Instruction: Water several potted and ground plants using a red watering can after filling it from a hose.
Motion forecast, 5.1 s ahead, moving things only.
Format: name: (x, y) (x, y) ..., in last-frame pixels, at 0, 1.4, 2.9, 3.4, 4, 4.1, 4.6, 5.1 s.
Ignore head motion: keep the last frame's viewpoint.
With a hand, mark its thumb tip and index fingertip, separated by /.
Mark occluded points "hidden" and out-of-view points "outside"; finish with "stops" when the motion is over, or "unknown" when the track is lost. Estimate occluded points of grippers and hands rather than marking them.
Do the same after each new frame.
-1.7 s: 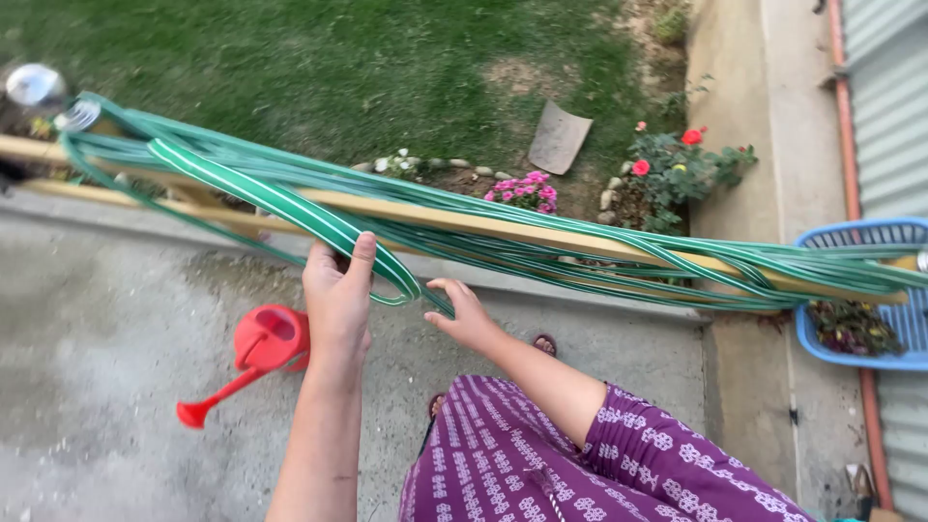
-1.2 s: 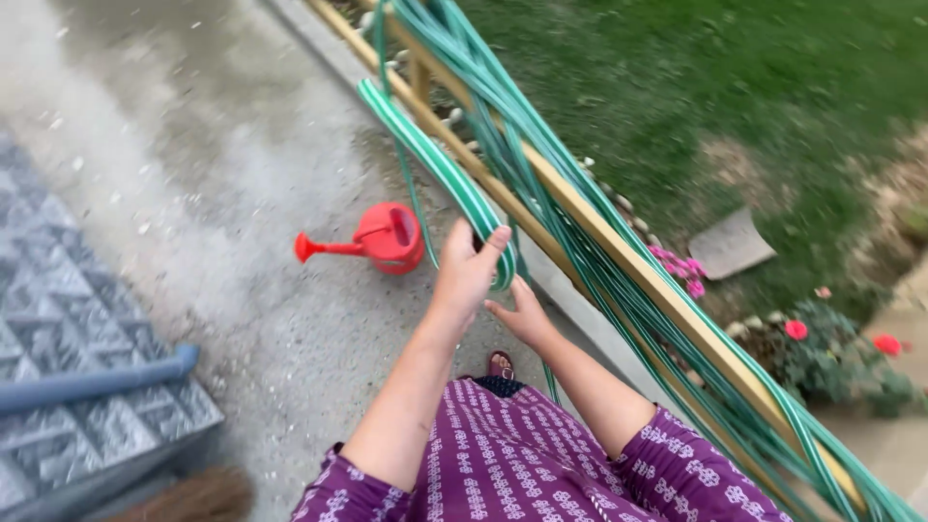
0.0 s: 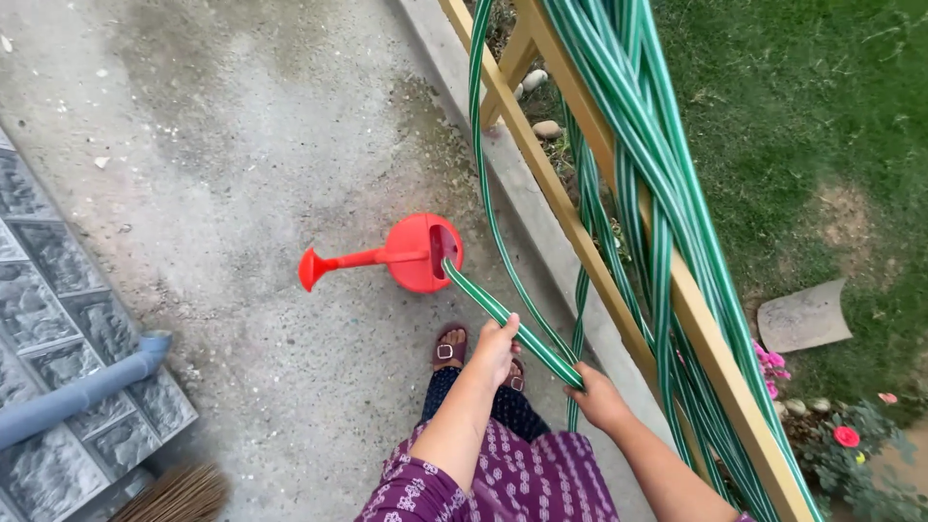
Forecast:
green striped garden hose: (515, 331) (497, 322) (447, 341) stops
left hand: (514, 314)/(516, 320) (470, 314)/(459, 316) (530, 361)/(523, 342) outside outside outside outside outside
right hand: (565, 386)/(571, 373) (519, 350)/(525, 340) (603, 386)/(594, 377) outside outside outside unknown

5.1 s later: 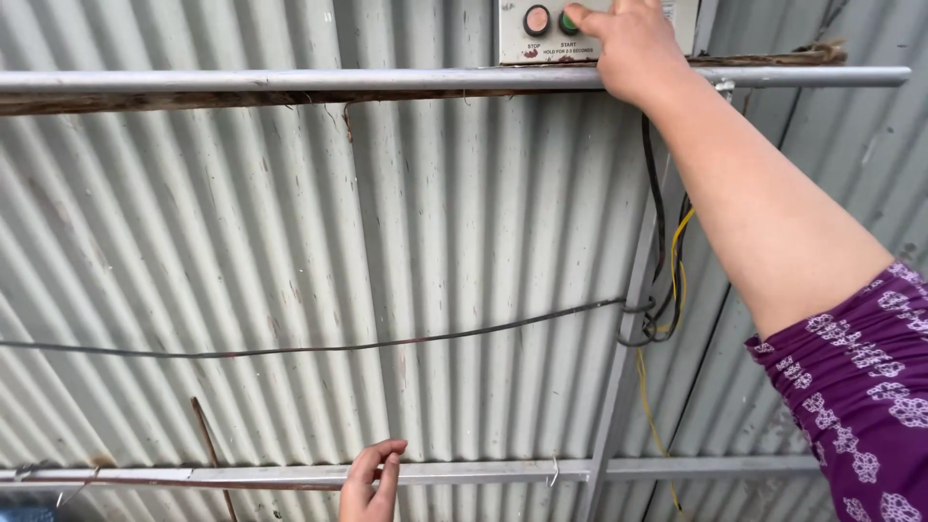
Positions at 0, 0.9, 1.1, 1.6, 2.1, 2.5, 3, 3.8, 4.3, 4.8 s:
left hand: (393, 455)/(399, 444) (409, 458)/(412, 449) (412, 462)/(415, 450) outside/(386, 512) outside outside unknown
right hand: (618, 45)/(571, 5) (593, 55)/(549, 38) (582, 52)/(552, 38) (595, 70)/(572, 54) (286, 370)/(254, 363) outside unknown

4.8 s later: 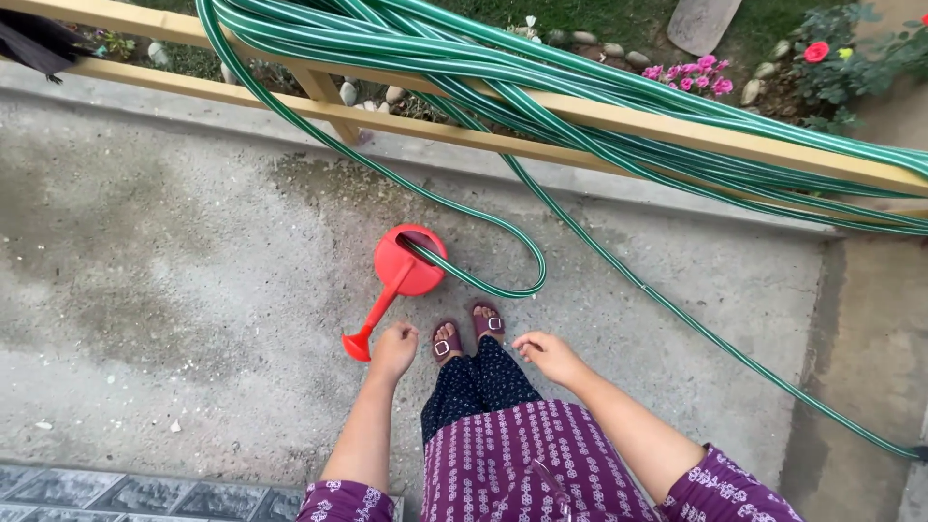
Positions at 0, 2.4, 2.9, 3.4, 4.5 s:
red watering can: (409, 261) (409, 261) (409, 261) (409, 261) (408, 238)
green striped garden hose: (478, 284) (478, 284) (478, 284) (455, 268) (458, 241)
right hand: (528, 348)/(515, 346) (474, 265)/(466, 265) (478, 258)/(470, 259) (444, 258)/(439, 242) (458, 250)/(446, 233)

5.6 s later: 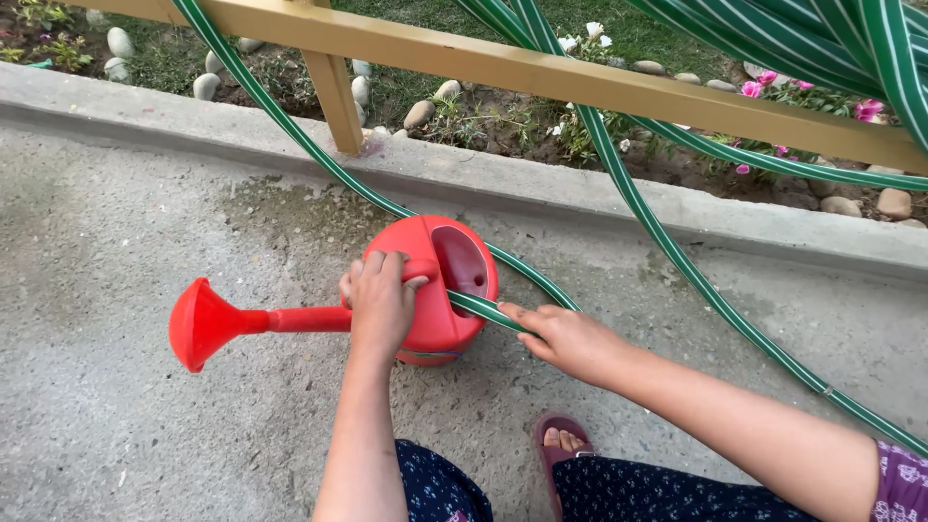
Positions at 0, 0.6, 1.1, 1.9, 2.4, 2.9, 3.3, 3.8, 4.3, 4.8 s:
green striped garden hose: (510, 319) (506, 318) (488, 308) (495, 325) (497, 327) (499, 326) (498, 326) (498, 326) (502, 333) (503, 335)
right hand: (523, 343)/(499, 308) (515, 339)/(493, 304) (489, 325)/(470, 292) (491, 337)/(492, 309) (495, 344)/(496, 312) (497, 344)/(498, 314) (496, 344)/(497, 313) (498, 343)/(498, 312) (501, 354)/(504, 321) (506, 366)/(506, 337)

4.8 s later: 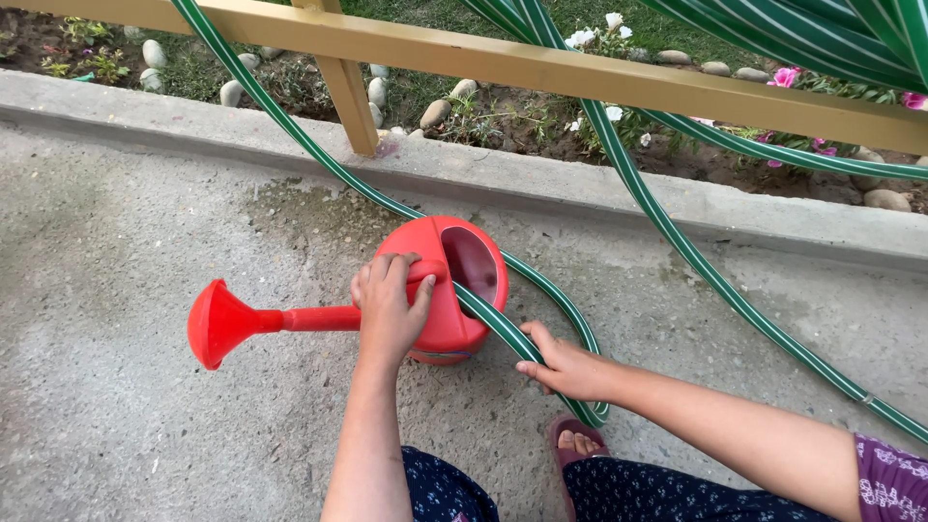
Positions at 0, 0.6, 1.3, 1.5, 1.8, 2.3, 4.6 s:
green striped garden hose: (515, 336) (515, 331) (515, 328) (515, 325) (518, 324) (519, 323) (708, 330)
left hand: (431, 281)/(417, 258) (429, 282)/(417, 261) (429, 281)/(417, 260) (429, 281)/(417, 260) (429, 281)/(416, 260) (430, 281)/(417, 260) outside
right hand: (518, 368)/(520, 338) (520, 356)/(521, 334) (523, 352)/(523, 330) stops

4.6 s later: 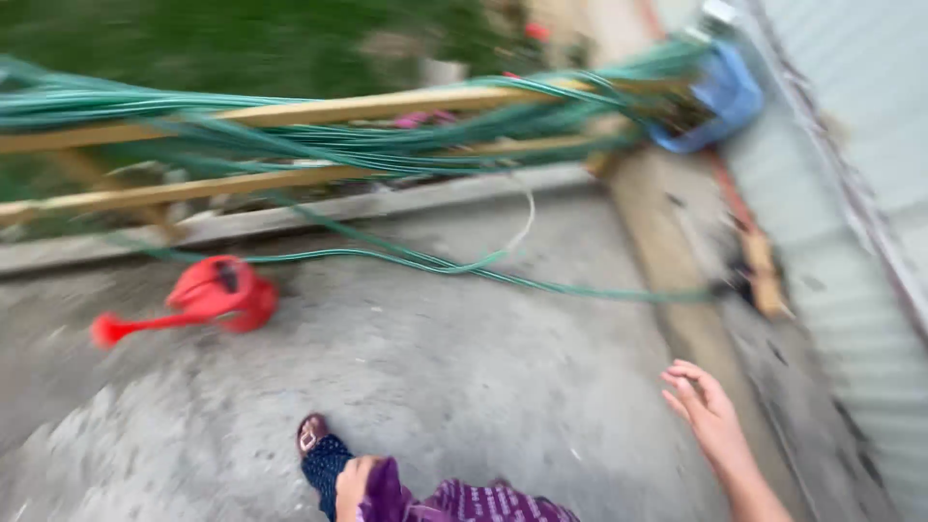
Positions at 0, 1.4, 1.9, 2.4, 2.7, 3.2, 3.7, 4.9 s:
red watering can: (220, 294) (220, 294) (220, 294) (220, 294) (220, 294) (220, 294) (220, 294) (260, 304)

